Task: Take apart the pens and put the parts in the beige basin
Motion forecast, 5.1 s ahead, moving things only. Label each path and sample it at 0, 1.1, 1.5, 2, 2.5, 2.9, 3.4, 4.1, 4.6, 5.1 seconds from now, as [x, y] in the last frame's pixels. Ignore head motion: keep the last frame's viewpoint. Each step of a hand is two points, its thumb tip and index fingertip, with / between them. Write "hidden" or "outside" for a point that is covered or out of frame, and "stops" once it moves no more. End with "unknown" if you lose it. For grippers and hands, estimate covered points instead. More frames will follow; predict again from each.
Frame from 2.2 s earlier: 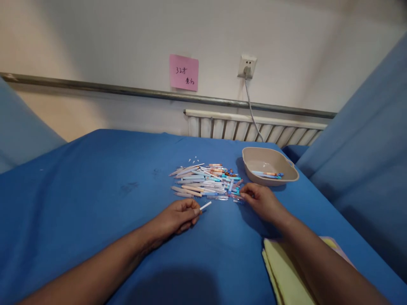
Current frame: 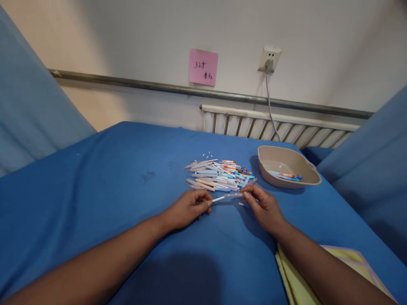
pale pen grip section with white refill: [212, 201] [212, 212] [212, 214] [212, 216] [212, 215] [212, 213] [214, 214] [216, 210] [223, 206] [286, 147]
translucent lilac pen barrel: [236, 196] [233, 207] [231, 211] [232, 215] [234, 213] [234, 210] [235, 210] [231, 208] [236, 201] [301, 144]
left hand: [215, 204]/[213, 208] [219, 217]/[222, 212] [221, 219]/[224, 217] [221, 221]/[224, 220] [221, 219]/[225, 218] [221, 217]/[223, 216] [221, 216]/[224, 216] [221, 215]/[220, 219] [223, 210]/[221, 218] [278, 154]/[272, 155]
right hand: [245, 194]/[241, 194] [237, 210]/[233, 208] [235, 211]/[233, 212] [233, 220]/[237, 219] [234, 217]/[234, 207] [234, 217]/[233, 204] [233, 215]/[234, 205] [232, 205]/[243, 221] [230, 205]/[231, 203] [239, 186]/[236, 192]

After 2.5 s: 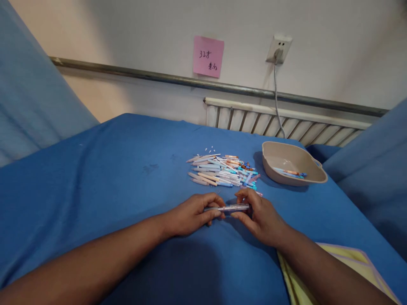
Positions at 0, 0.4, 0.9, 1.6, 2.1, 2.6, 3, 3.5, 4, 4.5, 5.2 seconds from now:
pale pen grip section with white refill: [214, 209] [214, 207] [216, 209] [218, 204] [225, 201] [294, 143] [283, 154] [289, 160] hidden hidden hidden
translucent lilac pen barrel: [237, 208] [236, 205] [238, 205] [232, 203] [239, 196] [310, 139] [292, 157] [304, 160] hidden hidden hidden
translucent pink pen grip section: [200, 182] [200, 182] [200, 182] [200, 182] [200, 182] [200, 182] [200, 182] [200, 182] [200, 182] [200, 187] [204, 191]
peach pen grip section: hidden hidden [208, 179] [208, 179] [208, 179] [208, 179] [208, 179] [208, 179] [208, 179] [208, 179] [207, 193]
left hand: [223, 213]/[226, 212] [223, 211]/[225, 211] [223, 210]/[226, 211] [223, 209]/[222, 213] [225, 205]/[223, 213] [285, 149]/[278, 150] [285, 158]/[283, 153] [256, 146]/[253, 148] [199, 183]/[201, 182] [203, 188]/[203, 187] [207, 191]/[209, 193]
right hand: [236, 212]/[236, 202] [237, 212]/[235, 199] [236, 210]/[237, 200] [234, 200]/[245, 216] [233, 200]/[233, 198] [242, 181]/[238, 187] [236, 194]/[232, 193] [239, 194]/[235, 195] [265, 170]/[263, 176] [231, 189]/[226, 186] [233, 189]/[230, 186]

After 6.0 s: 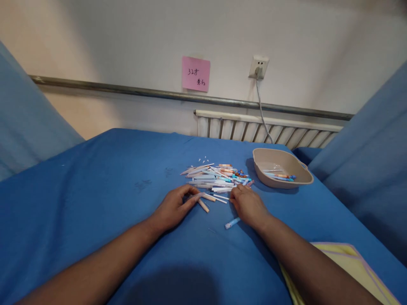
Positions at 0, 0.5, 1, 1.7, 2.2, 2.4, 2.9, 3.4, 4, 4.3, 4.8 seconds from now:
translucent pink pen grip section: [196, 197] [204, 209] [200, 207] [198, 205] [197, 207] [197, 206] [196, 203] [196, 204] [197, 213] [198, 215] [203, 214]
white pen refill: [221, 190] [226, 194] [222, 189] [221, 195] [222, 195] [229, 193] [226, 196] [221, 201] [211, 213] [212, 216] [218, 212]
left hand: [201, 197]/[202, 197] [209, 210]/[211, 212] [202, 198]/[205, 200] [203, 198]/[200, 202] [204, 198]/[199, 203] [205, 199]/[200, 203] [208, 203]/[204, 204] [206, 207]/[208, 205] [210, 218]/[209, 215] [211, 220]/[208, 218] [209, 217]/[217, 217]
right hand: [232, 199]/[233, 199] [237, 201]/[230, 199] [229, 199]/[228, 199] [227, 202]/[227, 204] [230, 199]/[229, 202] [231, 195]/[230, 198] [235, 193]/[234, 199] [232, 197]/[232, 202] [220, 215]/[215, 211] [218, 217]/[213, 213] [218, 220]/[214, 206]

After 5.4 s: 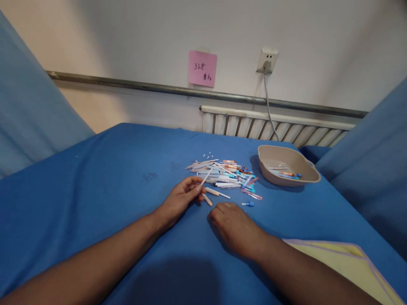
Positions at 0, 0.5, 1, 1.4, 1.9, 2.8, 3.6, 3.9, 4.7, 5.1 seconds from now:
translucent pink pen grip section: [198, 189] [200, 190] [203, 198] [203, 204] [205, 209] [205, 214] [206, 214] [207, 214] [205, 203] [201, 196]
white pen refill: [206, 178] [207, 182] [214, 193] [218, 201] [218, 206] hidden hidden hidden [221, 201] [227, 193]
light blue pen barrel: [235, 218] [235, 218] [236, 202] [237, 199] [233, 202] [226, 212] [227, 212] [226, 211] [236, 197] [242, 193]
left hand: [205, 187]/[204, 182] [206, 189]/[206, 189] [209, 199]/[213, 197] [210, 206]/[215, 206] [211, 212]/[218, 210] [215, 219]/[218, 216] [216, 218]/[217, 216] [215, 218]/[218, 217] [211, 206]/[213, 206] [209, 197]/[207, 197]
right hand: [218, 220]/[213, 223] [242, 201]/[240, 199] [237, 205]/[235, 204] [236, 200]/[234, 200] [234, 206]/[228, 204] [227, 216]/[222, 215] [228, 217]/[225, 214] [227, 216]/[225, 215] [238, 194]/[238, 202] [243, 189]/[245, 196]

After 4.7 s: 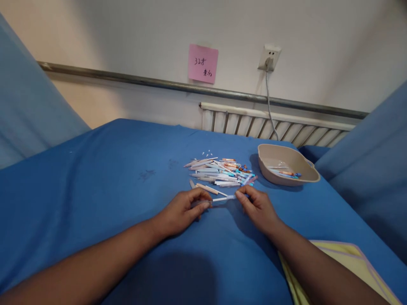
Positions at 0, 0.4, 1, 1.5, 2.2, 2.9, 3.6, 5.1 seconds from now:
translucent pink pen grip section: [204, 202] [200, 195] [202, 200] [202, 201] [204, 204] [205, 208] [207, 207] [203, 201]
white pen refill: [220, 200] [226, 192] [223, 196] [223, 196] [220, 202] [216, 207] [219, 204] [215, 198]
light blue pen barrel: [236, 197] [242, 192] [239, 195] [239, 196] [236, 199] [229, 204] [233, 201] [235, 209]
pink patterned pen barrel: [254, 194] [254, 194] [254, 194] [254, 194] [254, 194] [254, 194] [254, 194] [231, 196]
left hand: [210, 205]/[212, 206] [208, 196]/[206, 196] [212, 203]/[211, 203] [211, 202]/[210, 201] [214, 207]/[214, 205] [216, 210]/[212, 214] [216, 208]/[212, 213] [210, 202]/[210, 207]
right hand: [237, 194]/[237, 201] [242, 189]/[244, 196] [240, 192]/[241, 199] [240, 192]/[241, 199] [237, 197]/[237, 202] [232, 203]/[230, 207] [228, 200]/[229, 205] [240, 199]/[234, 197]

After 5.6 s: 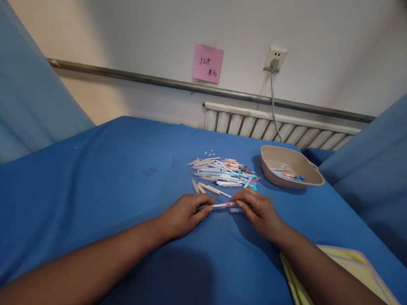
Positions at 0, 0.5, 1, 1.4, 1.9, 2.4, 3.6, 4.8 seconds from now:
translucent pink pen grip section: [205, 207] [207, 212] [206, 212] [207, 212] [208, 213] [207, 212] [215, 211] [232, 173]
pink patterned pen barrel: [231, 204] [229, 211] [227, 211] [231, 214] [231, 214] [230, 213] [235, 207] [248, 162]
left hand: [214, 209]/[218, 212] [216, 217]/[219, 209] [213, 217]/[217, 216] [216, 219]/[219, 220] [218, 219]/[222, 218] [217, 217]/[221, 217] [218, 213]/[219, 220] [237, 177]/[235, 180]
right hand: [238, 204]/[231, 205] [231, 215]/[226, 212] [230, 214]/[227, 211] [229, 220]/[229, 212] [228, 221]/[228, 210] [229, 216]/[229, 214] [226, 211]/[238, 217] [240, 181]/[234, 181]

